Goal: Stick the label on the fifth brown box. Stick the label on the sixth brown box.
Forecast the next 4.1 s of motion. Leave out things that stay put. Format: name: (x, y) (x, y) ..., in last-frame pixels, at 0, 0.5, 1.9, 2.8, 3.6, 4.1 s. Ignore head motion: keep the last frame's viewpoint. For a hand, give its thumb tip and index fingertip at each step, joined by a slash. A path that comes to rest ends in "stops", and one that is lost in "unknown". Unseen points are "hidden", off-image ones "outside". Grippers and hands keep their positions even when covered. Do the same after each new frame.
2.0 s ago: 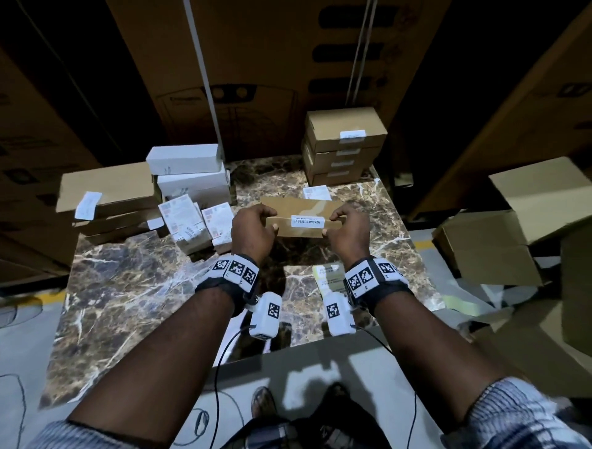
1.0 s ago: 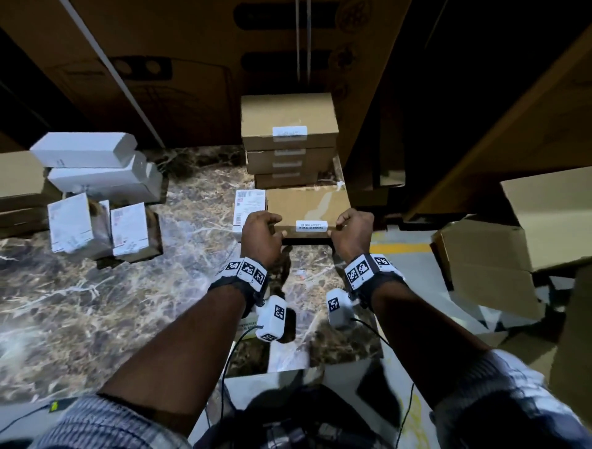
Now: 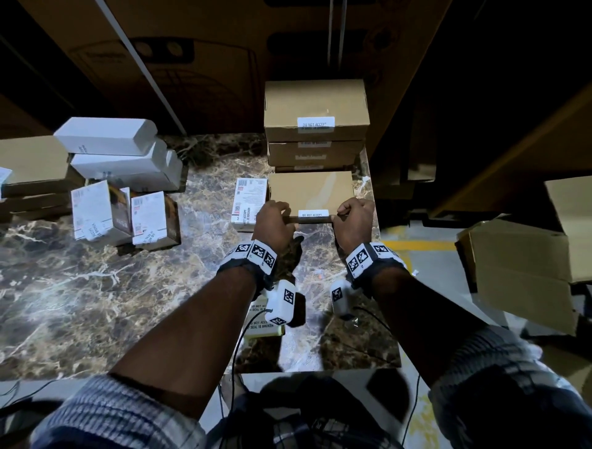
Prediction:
plain brown cardboard box: (35, 163) (35, 163) (35, 163) (88, 218) (182, 302) (189, 293)
white seal label: (4, 178) (4, 178) (8, 185) (57, 233) (163, 309) (173, 313)
left hand: (292, 224)/(286, 209) (231, 231)/(229, 209) outside outside/(10, 235) (138, 335)/(136, 310) (157, 337)/(151, 326)
right hand: (335, 219)/(339, 214) (271, 218)/(272, 206) (26, 196)/(28, 176) (65, 249)/(78, 232) (193, 332)/(195, 316) (205, 328)/(210, 318)

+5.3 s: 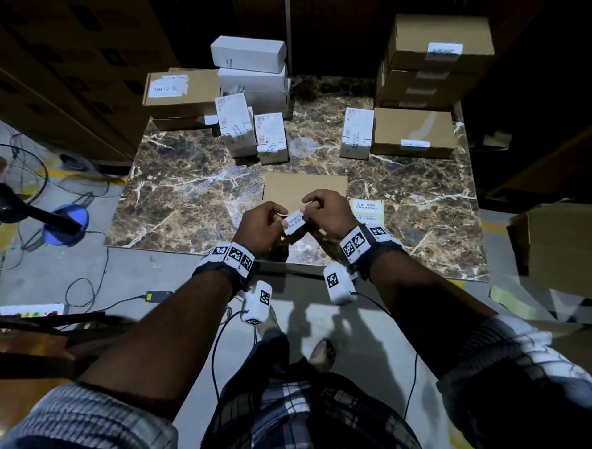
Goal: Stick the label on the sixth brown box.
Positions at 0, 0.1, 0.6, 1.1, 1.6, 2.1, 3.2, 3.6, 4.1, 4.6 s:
white seal label: (294, 221) (296, 222) (305, 218) (300, 222) (301, 220) (301, 220) (296, 218) (297, 219) (307, 220) (303, 219)
left hand: (282, 220)/(283, 213) (283, 221)/(285, 217) (291, 210)/(291, 214) (290, 213)/(289, 213) (290, 211)/(290, 213) (290, 212)/(284, 207) (284, 211)/(283, 205) (280, 213)/(287, 213) (293, 244)/(301, 217) (287, 233)/(294, 219)
right hand: (305, 207)/(304, 203) (310, 211)/(307, 210) (311, 214)/(312, 214) (312, 216)/(311, 219) (314, 215)/(313, 217) (310, 216)/(318, 214) (307, 219)/(310, 209) (314, 220)/(308, 216) (319, 225)/(316, 222) (316, 228)/(317, 227)

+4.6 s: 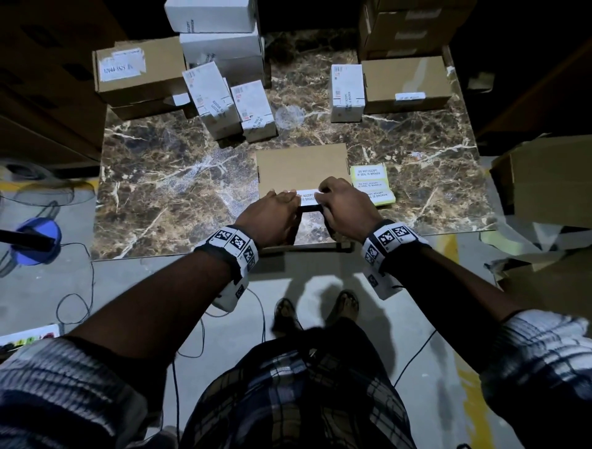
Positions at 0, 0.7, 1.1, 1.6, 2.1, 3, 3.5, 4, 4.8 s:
plain brown cardboard box: (302, 170) (300, 169) (295, 174) (289, 175) (288, 171) (281, 173) (277, 174) (283, 171) (295, 169)
white seal label: (307, 197) (301, 196) (297, 181) (291, 165) (287, 166) (282, 166) (274, 163) (284, 164) (293, 162)
left hand: (293, 215)/(297, 198) (270, 208)/(277, 187) (268, 181)/(268, 172) (263, 162)/(261, 163) (263, 159)/(262, 162) (263, 159)/(262, 164) (263, 158)/(262, 162) (263, 158)/(263, 162) (285, 156)/(283, 158)
right hand: (323, 204)/(323, 203) (335, 203)/(326, 187) (320, 185)/(315, 171) (306, 153)/(307, 164) (295, 162)/(298, 163) (275, 162)/(290, 161) (273, 156)/(300, 163) (292, 158)/(295, 160) (292, 154)/(302, 162)

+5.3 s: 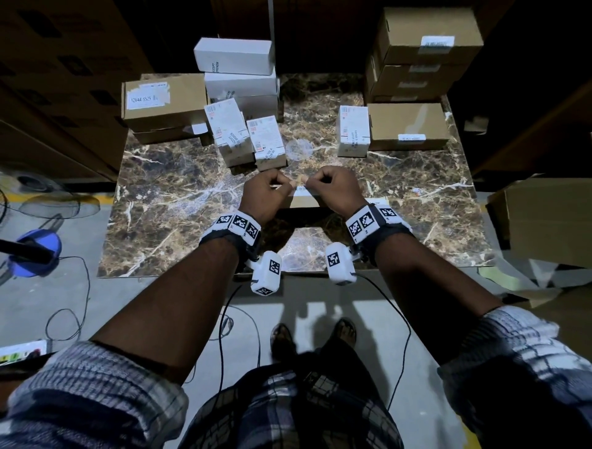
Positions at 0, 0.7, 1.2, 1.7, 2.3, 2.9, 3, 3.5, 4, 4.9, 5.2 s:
plain brown cardboard box: (302, 199) (300, 198) (294, 198) (297, 193) (301, 195) (304, 197) (303, 196) (304, 196) (323, 177) (421, 112) (413, 112)
white seal label: (302, 192) (297, 190) (292, 190) (298, 185) (301, 188) (302, 189) (302, 188) (304, 189) (320, 178) (427, 125) (418, 126)
left hand: (292, 182)/(289, 189) (290, 183)/(286, 183) (281, 193)/(278, 165) (280, 186)/(275, 160) (287, 186)/(282, 166) (292, 183)/(293, 184) (291, 183)/(293, 183) (292, 182)/(288, 185) (304, 185)/(301, 173) (393, 136)/(400, 115) (397, 136)/(392, 121)
right hand: (301, 179)/(308, 189) (294, 182)/(302, 183) (290, 174)/(311, 188) (309, 181)/(319, 174) (310, 181)/(317, 177) (311, 185)/(310, 184) (310, 186)/(304, 183) (315, 182)/(325, 179) (333, 184)/(345, 172) (435, 138)/(454, 120) (439, 135)/(437, 125)

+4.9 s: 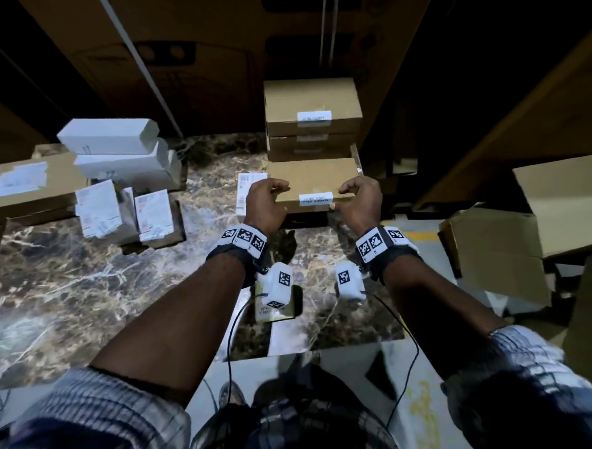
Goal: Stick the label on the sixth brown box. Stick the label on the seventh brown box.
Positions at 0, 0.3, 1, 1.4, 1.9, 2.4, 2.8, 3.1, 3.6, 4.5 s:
brown cardboard box with large white sticker: (37, 183) (37, 183) (37, 183) (37, 183) (37, 183) (37, 183) (35, 180) (49, 178) (45, 184) (52, 189)
left hand: (281, 211)/(286, 189) (292, 207)/(286, 191) (292, 211)/(284, 187) (285, 213)/(283, 187) (246, 206)/(245, 187) (38, 222)/(37, 204) outside (7, 216)/outside (5, 221)/outside outside
right hand: (328, 209)/(339, 194) (336, 202)/(332, 194) (334, 205)/(332, 192) (340, 215)/(333, 191) (332, 200)/(330, 181) (85, 213)/(82, 190) (31, 208)/(36, 185) (42, 202)/(56, 186) (43, 205)/(48, 186) (42, 209)/(63, 186)

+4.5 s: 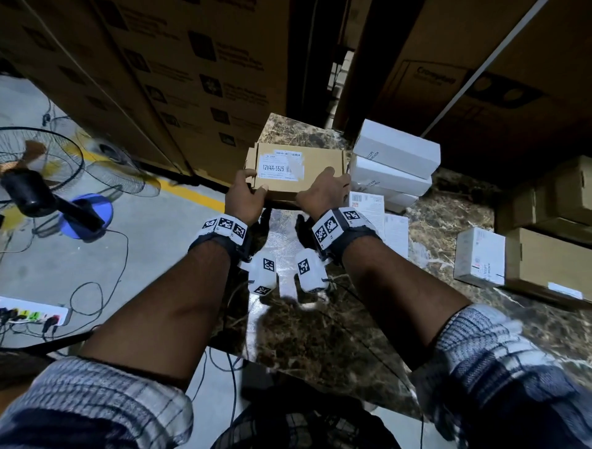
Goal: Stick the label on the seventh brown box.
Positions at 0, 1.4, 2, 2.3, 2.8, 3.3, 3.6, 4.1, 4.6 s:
brown cardboard box with large white sticker: (297, 170) (304, 233) (410, 340) (433, 371) (440, 370) (448, 348) (432, 344) (398, 339) (416, 327)
white seal label: hidden hidden (454, 350) (473, 362) (475, 351) (464, 342) (460, 350) (446, 360) (442, 355)
left hand: (265, 185)/(255, 175) (239, 206)/(242, 207) (384, 329)/(370, 328) (443, 385)/(432, 349) (454, 366)/(435, 334) (452, 353)/(410, 320) (427, 360)/(422, 359) (407, 362)/(411, 363) (421, 378)/(436, 387)
right hand: (303, 194)/(325, 178) (366, 274)/(354, 232) (474, 368)/(479, 332) (490, 371)/(486, 342) (488, 346)/(486, 341) (471, 343)/(472, 341) (466, 347)/(475, 348) (456, 358)/(461, 358) (452, 356)/(454, 350)

